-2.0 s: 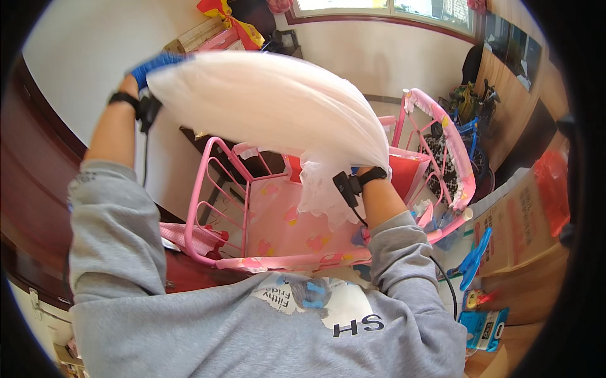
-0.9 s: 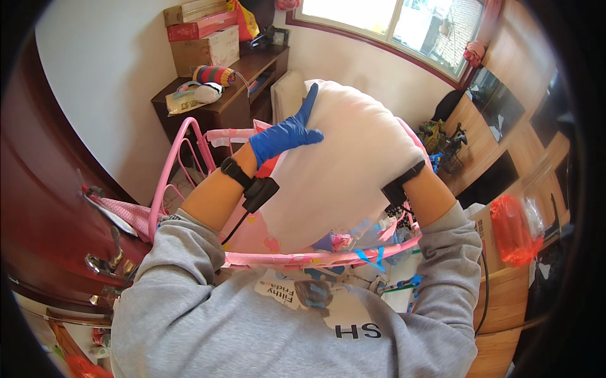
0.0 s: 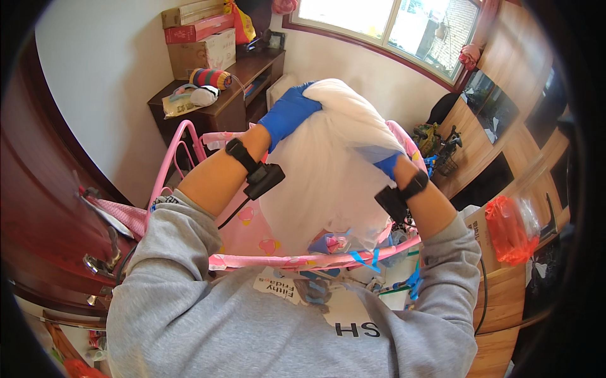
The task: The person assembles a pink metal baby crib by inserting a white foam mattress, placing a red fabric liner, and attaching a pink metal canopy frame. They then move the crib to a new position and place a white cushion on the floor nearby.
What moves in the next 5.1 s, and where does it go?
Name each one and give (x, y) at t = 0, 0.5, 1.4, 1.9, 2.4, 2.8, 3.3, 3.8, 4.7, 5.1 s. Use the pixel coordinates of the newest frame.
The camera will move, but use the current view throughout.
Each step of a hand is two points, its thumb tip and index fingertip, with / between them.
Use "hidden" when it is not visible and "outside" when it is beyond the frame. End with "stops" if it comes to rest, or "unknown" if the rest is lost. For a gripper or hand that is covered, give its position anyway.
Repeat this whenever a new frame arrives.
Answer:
white mesh mosquito net: (327, 151) (329, 133) (346, 166) (402, 185) (395, 178) (410, 183) (421, 240) (397, 240) (375, 263) (366, 260)
blue printed tote bag: (346, 244) (346, 244) (346, 244) (346, 244) (354, 240) (360, 238) (367, 234) (364, 219) (355, 214) (346, 205)
left hand: (322, 102)/(326, 86) (338, 69)/(352, 61) (375, 142)/(371, 113) (421, 174)/(415, 151) (452, 341)/(456, 343) (469, 272)/(472, 276) (359, 231)/(350, 219) (369, 212)/(375, 211) (366, 221)/(372, 216) (361, 225)/(368, 226)
right hand: (341, 126)/(345, 106) (351, 122)/(373, 87) (375, 103)/(368, 81) (416, 141)/(413, 134) (397, 163)/(406, 156) (413, 178)/(417, 171) (433, 226)/(432, 223) (406, 233)/(408, 232) (338, 245)/(339, 239) (340, 250)/(340, 247)

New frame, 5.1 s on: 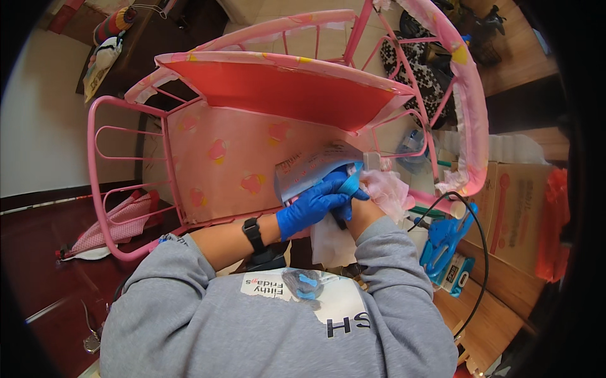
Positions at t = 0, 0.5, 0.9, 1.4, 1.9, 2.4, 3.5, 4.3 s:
white mesh mosquito net: (377, 197) (361, 181) (335, 194) (292, 214) (348, 192) (331, 188) (309, 165) (321, 178)
blue printed tote bag: (312, 172) (305, 161) (291, 154) (267, 161) (315, 189) (301, 184) (309, 171) (315, 187)
left hand: (348, 199)/(361, 197) (344, 203)/(350, 217) (359, 201)/(360, 216) (349, 168)/(350, 184) (294, 144)/(317, 157) (301, 134)/(317, 145) (269, 127)/(277, 139) (291, 148)/(304, 152)
right hand: (340, 184)/(341, 176) (344, 180)/(346, 174) (342, 179)/(344, 173) (286, 178)/(285, 169) (394, 169)/(385, 172) (358, 188)/(351, 180) (385, 148)/(371, 147) (378, 169)/(369, 169)

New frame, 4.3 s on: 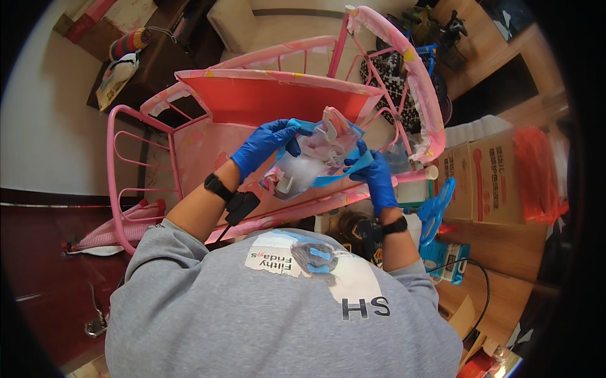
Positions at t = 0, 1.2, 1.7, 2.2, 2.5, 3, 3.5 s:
blue printed tote bag: (314, 156) (338, 177) (318, 188) (307, 193) (311, 187) (344, 167) (356, 167)
red and pink fabric-covered board: (276, 98) (276, 98) (276, 98) (276, 98) (279, 104) (265, 124) (240, 119)
left hand: (295, 130)/(304, 135) (335, 174)/(337, 174) (333, 195)/(338, 193) (320, 120)/(318, 107) (268, 96)/(269, 82) (264, 122)/(265, 119) (245, 123)/(251, 113)
right hand: (360, 147)/(354, 151) (367, 183)/(371, 171) (336, 193)/(342, 148) (326, 183)/(320, 177) (336, 181)/(336, 172) (390, 165)/(382, 156) (411, 164)/(404, 158)

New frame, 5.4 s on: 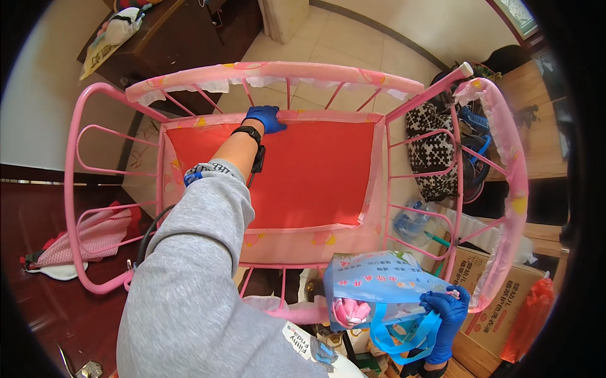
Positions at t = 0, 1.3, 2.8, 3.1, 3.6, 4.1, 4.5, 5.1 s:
blue printed tote bag: (383, 286) (369, 264) (263, 176) (269, 172) (269, 172) (267, 173) (268, 172) (240, 203)
left hand: (284, 129)/(277, 108) (257, 225)/(255, 234) (231, 209)/(226, 206) (245, 209)/(233, 187) (283, 181)/(282, 160) (245, 196)/(234, 191) (255, 202)/(258, 204) (205, 226)/(213, 221)
right hand: (432, 306)/(432, 302) (416, 275)/(419, 265) (346, 191)/(350, 150) (323, 224)/(326, 204) (287, 184)/(294, 164) (345, 202)/(345, 201) (323, 228)/(316, 228) (311, 219)/(302, 219)

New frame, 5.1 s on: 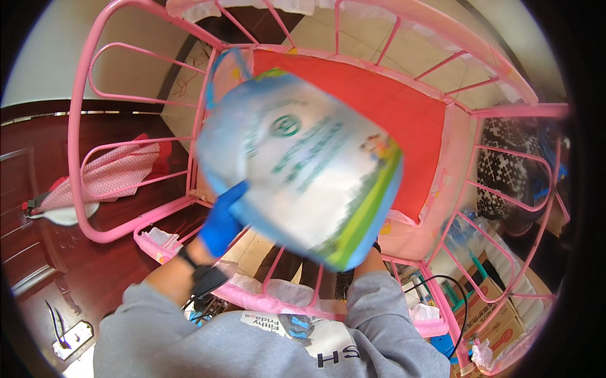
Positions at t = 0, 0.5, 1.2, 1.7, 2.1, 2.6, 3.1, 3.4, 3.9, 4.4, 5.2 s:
blue printed tote bag: (298, 165) (153, 244) (278, 160) (314, 180) hidden hidden hidden hidden hidden hidden hidden
red and pink fabric-covered board: (350, 128) (332, 130) (347, 78) (335, 123) (331, 132) (328, 129) (326, 127) (319, 136) (324, 138) (338, 123) (338, 123)
left hand: (244, 188)/(256, 181) (104, 295)/(111, 275) (228, 191)/(250, 176) (284, 192)/(289, 195) (285, 195)/(279, 207) (285, 184)/(291, 188) (251, 171)/(252, 175) (246, 187)/(247, 187) (284, 190)/(290, 186) (293, 187)/(292, 204) (346, 204)/(367, 182)
right hand: (371, 200)/(360, 197) (403, 192)/(390, 198) (455, 99)/(444, 106) (414, 179)/(403, 181) (377, 208)/(354, 216) (367, 206)/(355, 206) (402, 214)/(391, 207) (401, 222)/(391, 214) (364, 207)/(352, 202) (352, 199)/(343, 216) (359, 209)/(362, 195)

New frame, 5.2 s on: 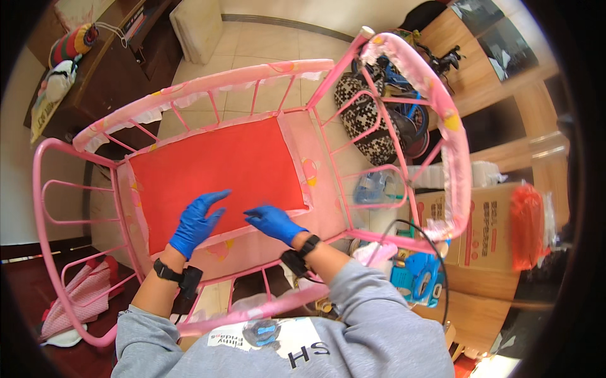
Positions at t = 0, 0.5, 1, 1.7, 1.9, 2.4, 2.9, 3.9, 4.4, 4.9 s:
right hand: (249, 220)/(248, 212) (337, 305)/(334, 296) (373, 335)/(370, 327) (351, 369)/(350, 363) (347, 374)/(348, 368) outside/(371, 376) outside outside outside outside

